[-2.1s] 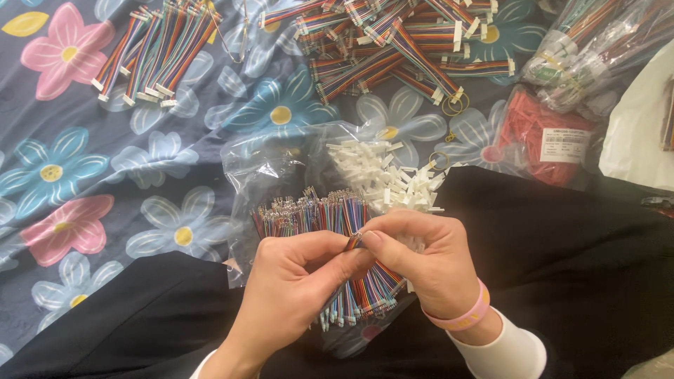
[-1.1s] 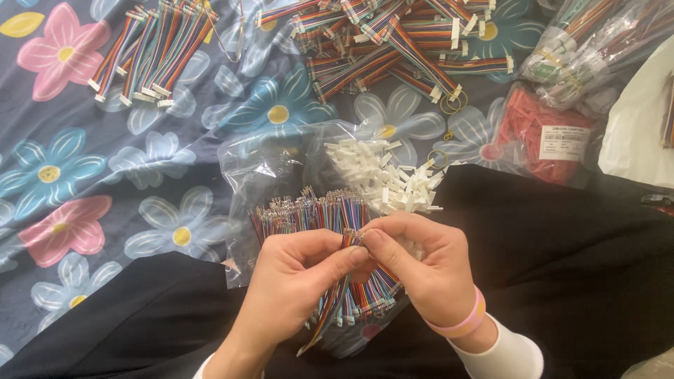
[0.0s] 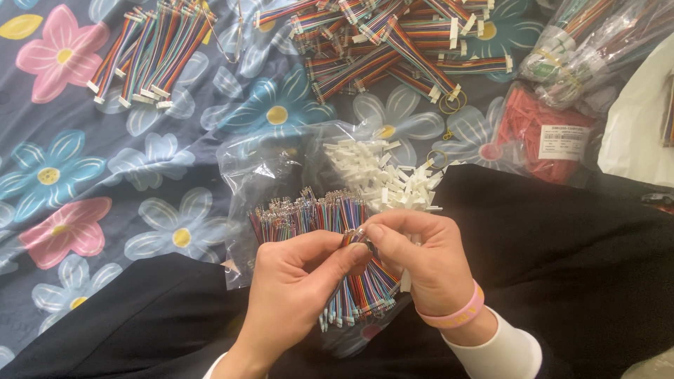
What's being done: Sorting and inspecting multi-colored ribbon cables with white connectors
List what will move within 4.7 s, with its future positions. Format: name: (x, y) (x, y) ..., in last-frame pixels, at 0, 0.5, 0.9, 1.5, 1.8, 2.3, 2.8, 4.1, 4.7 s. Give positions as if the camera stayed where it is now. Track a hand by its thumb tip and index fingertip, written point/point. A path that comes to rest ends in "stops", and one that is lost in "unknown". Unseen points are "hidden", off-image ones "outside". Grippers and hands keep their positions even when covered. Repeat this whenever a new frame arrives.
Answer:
multi-colored ribbon cable: (351, 238) (355, 240) (335, 294) (337, 289) (339, 291) (338, 294) (340, 294) (353, 240) (353, 235)
handful of white connectors: (408, 263) (406, 264) (411, 243) (411, 237) hidden hidden hidden hidden hidden
left hand: (358, 256)/(365, 258) (362, 256)/(366, 256) (358, 261)/(366, 264) (357, 259)/(362, 265) (357, 261)/(366, 264) (362, 260)/(366, 265) (364, 264)/(370, 273) (353, 254)/(368, 256) (354, 253)/(359, 238)
right hand: (377, 236)/(368, 232) (376, 236)/(367, 232) (372, 240)/(366, 242) (373, 236)/(364, 240) (369, 238)/(362, 246) (368, 240)/(364, 244) (365, 242)/(358, 247) (366, 237)/(349, 234) (366, 236)/(358, 237)

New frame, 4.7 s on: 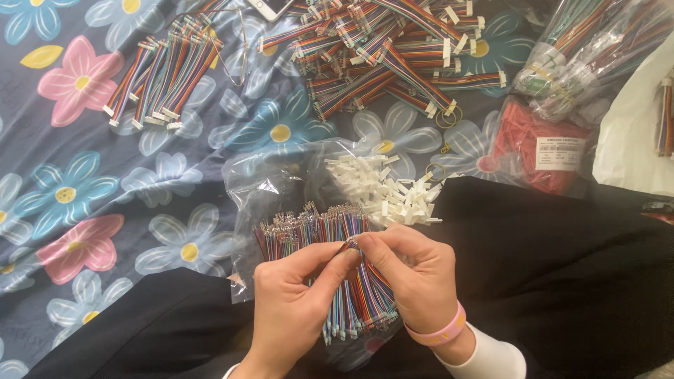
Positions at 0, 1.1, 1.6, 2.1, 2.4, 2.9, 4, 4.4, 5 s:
multi-colored ribbon cable: (351, 245) (349, 242) (349, 240) (349, 240) (350, 240) (330, 297) (324, 308) (352, 244) (346, 245)
left hand: (351, 263)/(356, 248) (353, 259)/(360, 262) (351, 255)/(361, 259) (353, 258)/(361, 259) (354, 258)/(362, 257) (352, 265)/(362, 266) (353, 265)/(367, 273) (356, 262)/(359, 263) (350, 261)/(356, 270)
right hand: (363, 246)/(356, 247) (366, 243)/(360, 252) (371, 241)/(361, 244) (368, 240)/(359, 242) (370, 242)/(363, 246) (362, 249)/(353, 249) (355, 246)/(342, 251) (364, 233)/(355, 239) (359, 239)/(344, 240)

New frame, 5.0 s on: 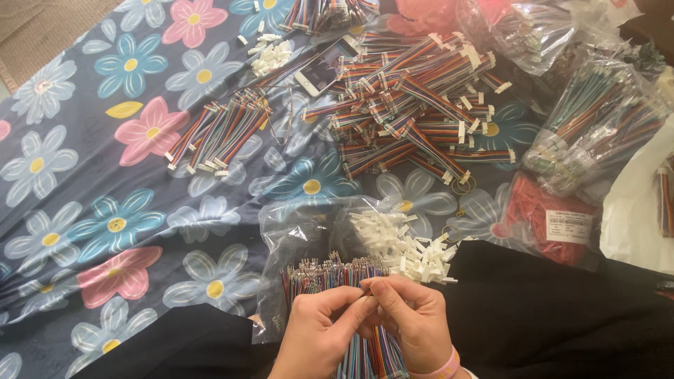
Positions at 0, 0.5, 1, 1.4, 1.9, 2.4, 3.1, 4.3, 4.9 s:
left hand: (371, 307)/(376, 316) (365, 305)/(371, 315) (370, 307)/(373, 321) (367, 307)/(374, 314) (359, 304)/(369, 308) (361, 310)/(372, 313) (362, 310)/(368, 294) (361, 311)/(367, 301) (364, 310)/(371, 303)
right hand: (379, 289)/(365, 289) (375, 303)/(366, 282) (380, 289)/(367, 290) (376, 289)/(360, 289) (385, 294)/(360, 279) (380, 298)/(361, 292) (377, 299)/(368, 296) stops

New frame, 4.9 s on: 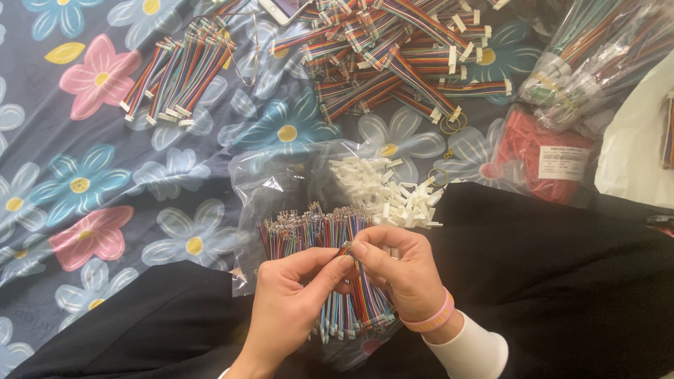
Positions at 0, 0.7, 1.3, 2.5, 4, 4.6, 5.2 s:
left hand: (348, 267)/(356, 259) (346, 266)/(358, 266) (348, 267)/(359, 270) (356, 253)/(359, 272) unknown

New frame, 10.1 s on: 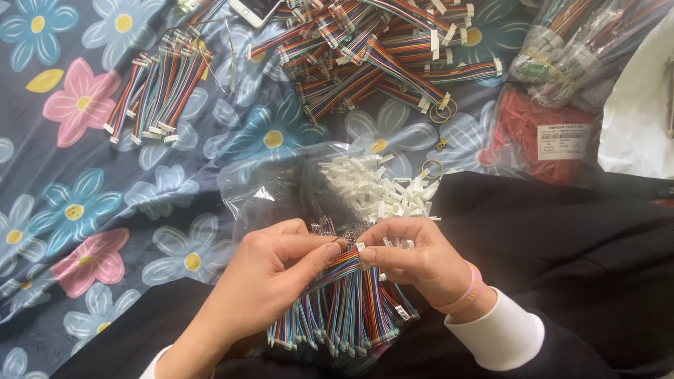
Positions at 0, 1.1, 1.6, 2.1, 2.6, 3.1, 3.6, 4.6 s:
multi-colored ribbon cable: (325, 272) (331, 255) (323, 271) (344, 266) (345, 258) (345, 253) stops
left hand: (334, 253)/(344, 252) (332, 252)/(328, 254) (333, 271)/(327, 278) (343, 269)/(345, 253) (343, 262)/(342, 256) (340, 257)/(339, 252) (343, 257)/(344, 250) (346, 264)/(345, 258)

